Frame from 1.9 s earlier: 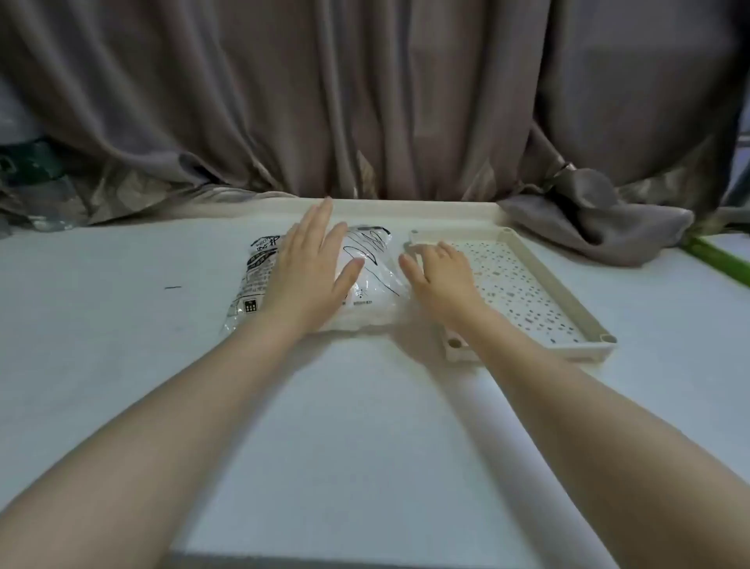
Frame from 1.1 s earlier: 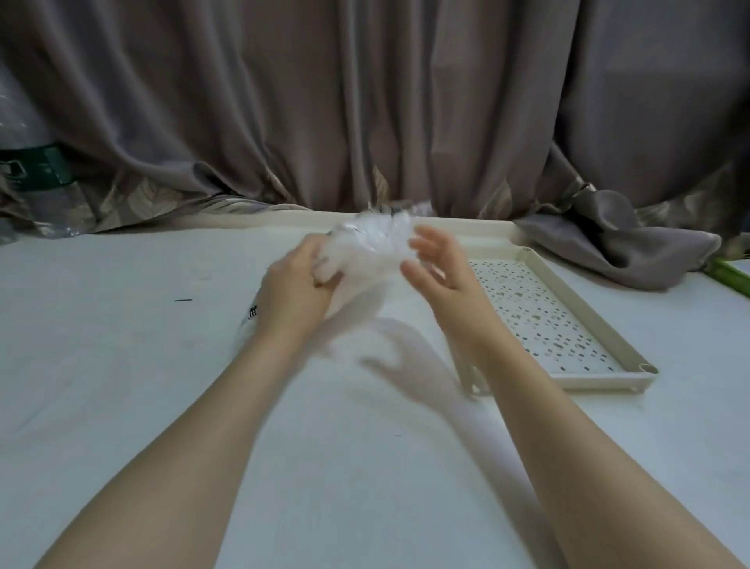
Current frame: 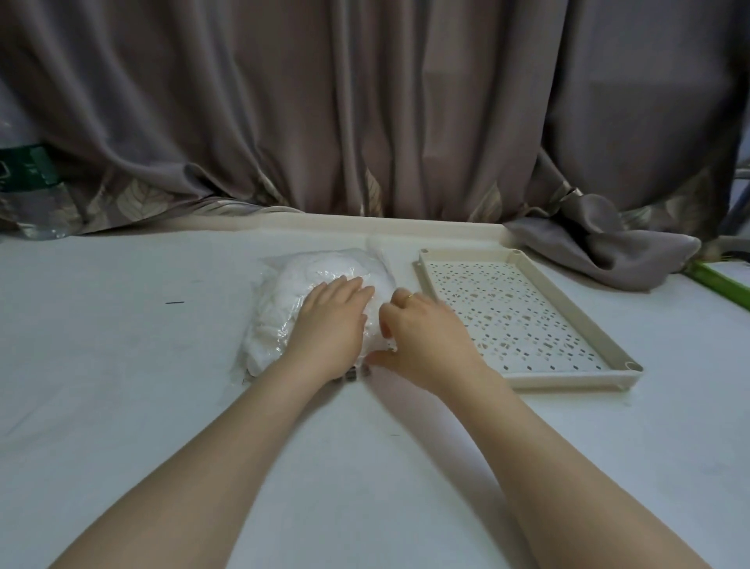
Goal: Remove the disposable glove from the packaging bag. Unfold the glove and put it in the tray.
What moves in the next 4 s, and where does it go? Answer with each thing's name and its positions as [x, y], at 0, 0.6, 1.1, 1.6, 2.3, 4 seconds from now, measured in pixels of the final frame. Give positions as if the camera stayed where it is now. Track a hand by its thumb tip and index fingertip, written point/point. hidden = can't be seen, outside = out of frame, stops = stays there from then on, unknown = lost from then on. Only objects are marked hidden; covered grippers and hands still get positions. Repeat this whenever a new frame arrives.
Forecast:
clear plastic bag of gloves: [316, 311] [326, 314] [326, 315] [287, 311] [278, 314] [246, 298]
left hand: [363, 303]/[373, 271] [374, 318]/[378, 281] [353, 328]/[375, 286] [373, 308]/[334, 276] [323, 276]/[326, 274] [400, 296]/[408, 299]
right hand: [363, 347]/[381, 314] [439, 323]/[434, 323] [451, 315]/[431, 310] [360, 370]/[348, 347] [350, 317]/[360, 294] [446, 276]/[453, 276]

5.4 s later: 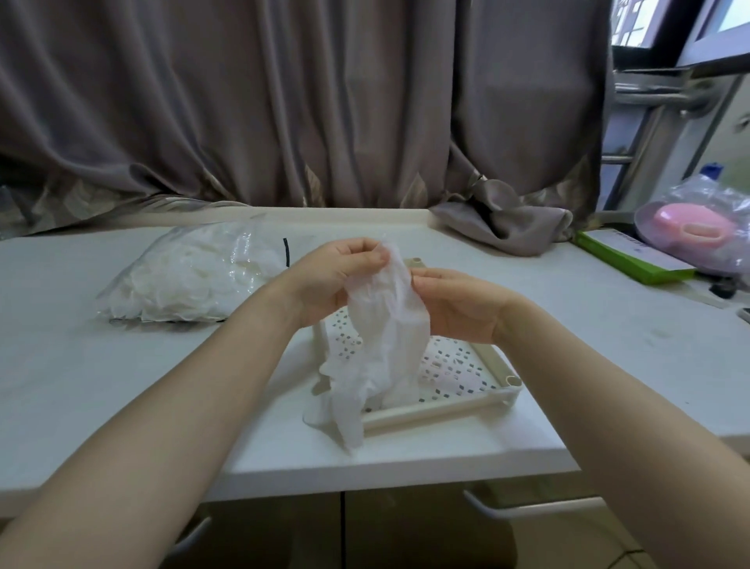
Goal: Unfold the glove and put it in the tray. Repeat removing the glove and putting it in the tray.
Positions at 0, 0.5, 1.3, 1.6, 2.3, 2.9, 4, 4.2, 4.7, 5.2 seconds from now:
white disposable glove: [377, 340] [406, 346] [399, 330] [397, 334] [423, 338] stops
white disposable glove: hidden hidden hidden hidden [310, 285] [280, 259] [355, 295] [360, 284] [392, 274] [405, 264]
left hand: [391, 254]/[395, 261] [384, 276]/[378, 275] [379, 272]/[389, 265] [398, 313]/[385, 287] [283, 271]/[301, 258] [283, 303]/[256, 245] [337, 276]/[341, 264] [349, 263]/[345, 237] [347, 224]/[358, 225] [358, 212]/[358, 205]
right hand: [401, 284]/[368, 291] [399, 317]/[393, 330] [419, 321]/[424, 308] [392, 306]/[393, 303] [351, 271]/[360, 241] [298, 258]/[304, 266] [371, 253]/[357, 244] [347, 272]/[345, 269] [409, 253]/[394, 247] [411, 223]/[400, 225]

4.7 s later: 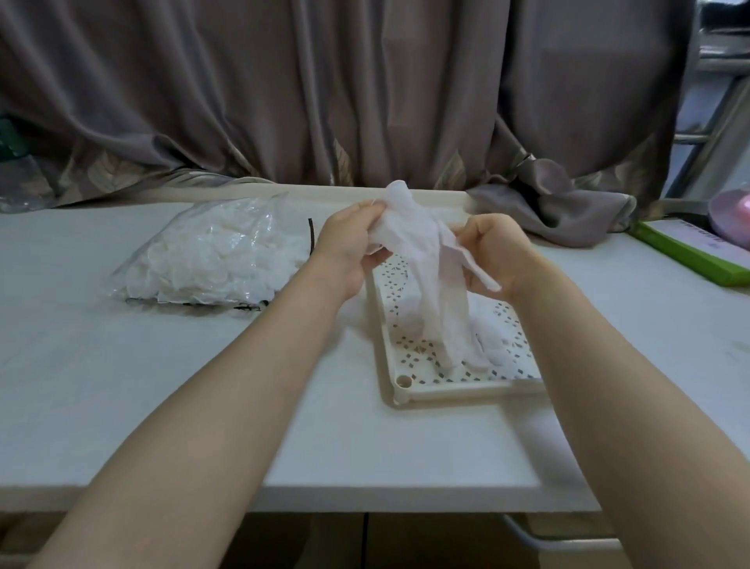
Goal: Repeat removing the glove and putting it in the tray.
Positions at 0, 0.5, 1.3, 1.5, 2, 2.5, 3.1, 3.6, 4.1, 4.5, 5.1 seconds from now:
cream perforated plastic tray: [459, 319] [459, 319] [459, 319] [459, 319] [459, 319] [459, 319] [459, 319] [459, 319] [456, 317] [474, 287] [452, 278]
white disposable glove: [431, 264] [445, 254] [453, 274] [458, 266] [448, 301] [443, 304] [443, 310] [436, 306] [460, 309] [455, 277] [455, 277]
left hand: [382, 206]/[394, 207] [394, 192]/[395, 184] [435, 202]/[475, 224] [445, 229]/[466, 248] [425, 256]/[419, 237] [405, 262]/[419, 246] [419, 286]/[430, 248] [424, 278]/[418, 248] [409, 317]/[408, 309] [406, 300]/[395, 282] [260, 246]/[269, 243]
right hand: [453, 241]/[435, 233] [456, 207]/[443, 208] [460, 193]/[448, 226] [474, 200]/[467, 211] [430, 267]/[449, 247] [472, 270]/[438, 259] [467, 282]/[450, 241] [407, 337]/[427, 278] [438, 253]/[437, 270] [477, 274]/[448, 273] [309, 274]/[289, 270]

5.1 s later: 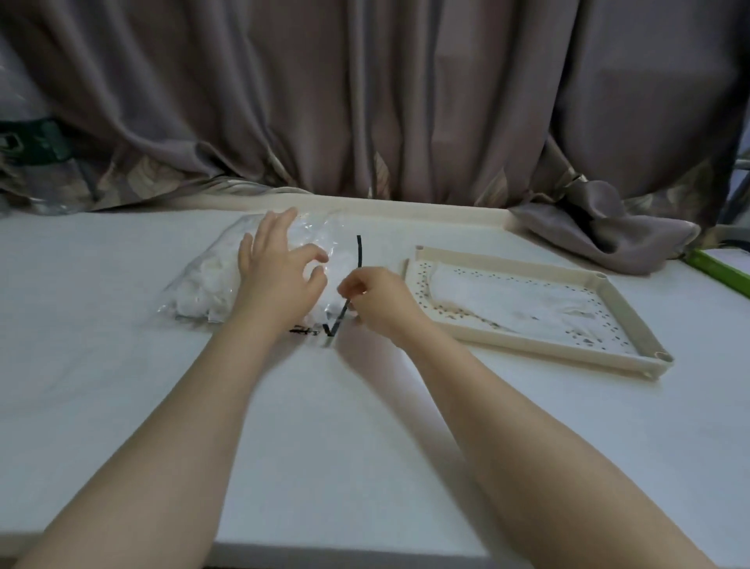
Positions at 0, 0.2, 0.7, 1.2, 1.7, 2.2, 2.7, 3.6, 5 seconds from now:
white disposable glove: hidden hidden [360, 267] [380, 273] [351, 292] [334, 306] [382, 280] [470, 279] [568, 226]
left hand: [315, 266]/[323, 262] [326, 280]/[337, 259] [321, 284]/[319, 246] [374, 295]/[363, 273] [327, 261]/[323, 268] [315, 247]/[315, 249] [312, 275]/[295, 295] [420, 211]/[433, 237] [498, 213]/[517, 214]
right hand: [363, 297]/[340, 291] [327, 313]/[333, 315] [390, 250]/[381, 256] [406, 232]/[384, 250] [357, 263]/[365, 240] [333, 315]/[334, 312] [432, 239]/[429, 256] [502, 266]/[497, 289] [597, 212]/[589, 222]

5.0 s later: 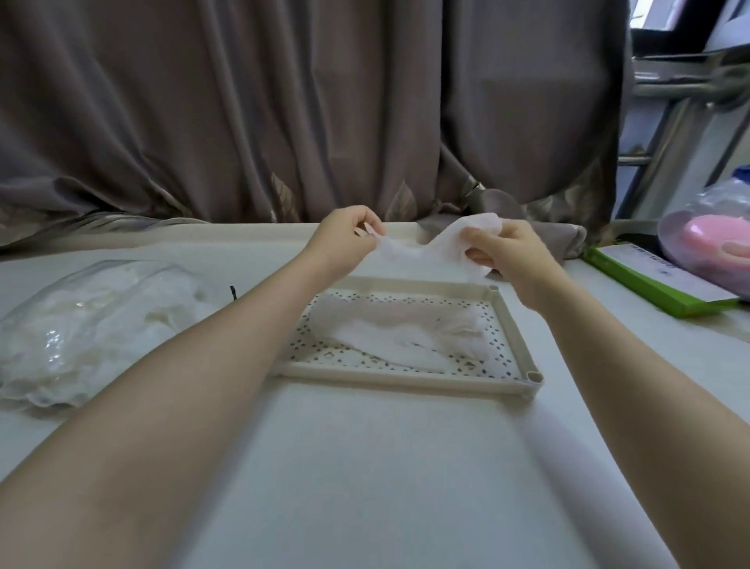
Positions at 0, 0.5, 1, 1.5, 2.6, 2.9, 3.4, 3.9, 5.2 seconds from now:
white disposable glove: [431, 249] [384, 329] [407, 330] [409, 328] [393, 328] [395, 334] [331, 352] stops
white disposable glove: hidden hidden hidden hidden hidden hidden hidden [210, 354] [283, 317]
left hand: [366, 238]/[383, 239] [326, 295]/[325, 311] [382, 332]/[366, 317] [389, 345]/[360, 300] [400, 341]/[394, 303] [383, 324]/[352, 292] [274, 330]/[290, 333] [161, 327]/[187, 306] [213, 367]/[196, 301]
right hand: [461, 231]/[455, 242] [444, 341]/[415, 355] [432, 297]/[437, 305] [433, 308]/[441, 309] [380, 355]/[388, 313] [404, 341]/[442, 300] [338, 357]/[326, 354] [248, 338]/[227, 355] [275, 296]/[264, 290]

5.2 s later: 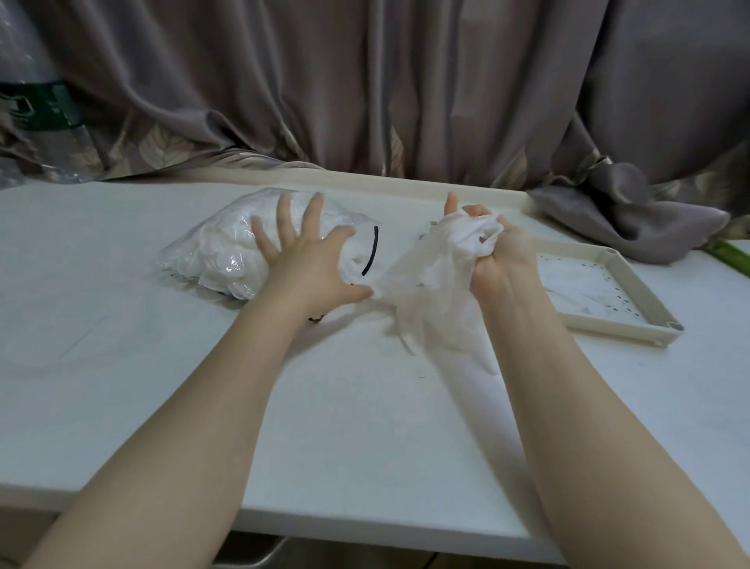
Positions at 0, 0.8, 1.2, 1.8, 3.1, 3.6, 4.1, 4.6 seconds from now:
white disposable glove: [451, 252] [485, 234] [508, 261] [542, 269] [607, 199] [521, 269] [519, 273] [527, 274]
white disposable glove: [422, 317] [455, 320] stops
left hand: [372, 291]/[357, 231] [464, 283]/[458, 266] [446, 217]/[453, 221] [550, 208]/[567, 213] [536, 179]/[531, 186] [462, 252]/[462, 260] [523, 281]/[485, 272] [480, 259]/[492, 262]

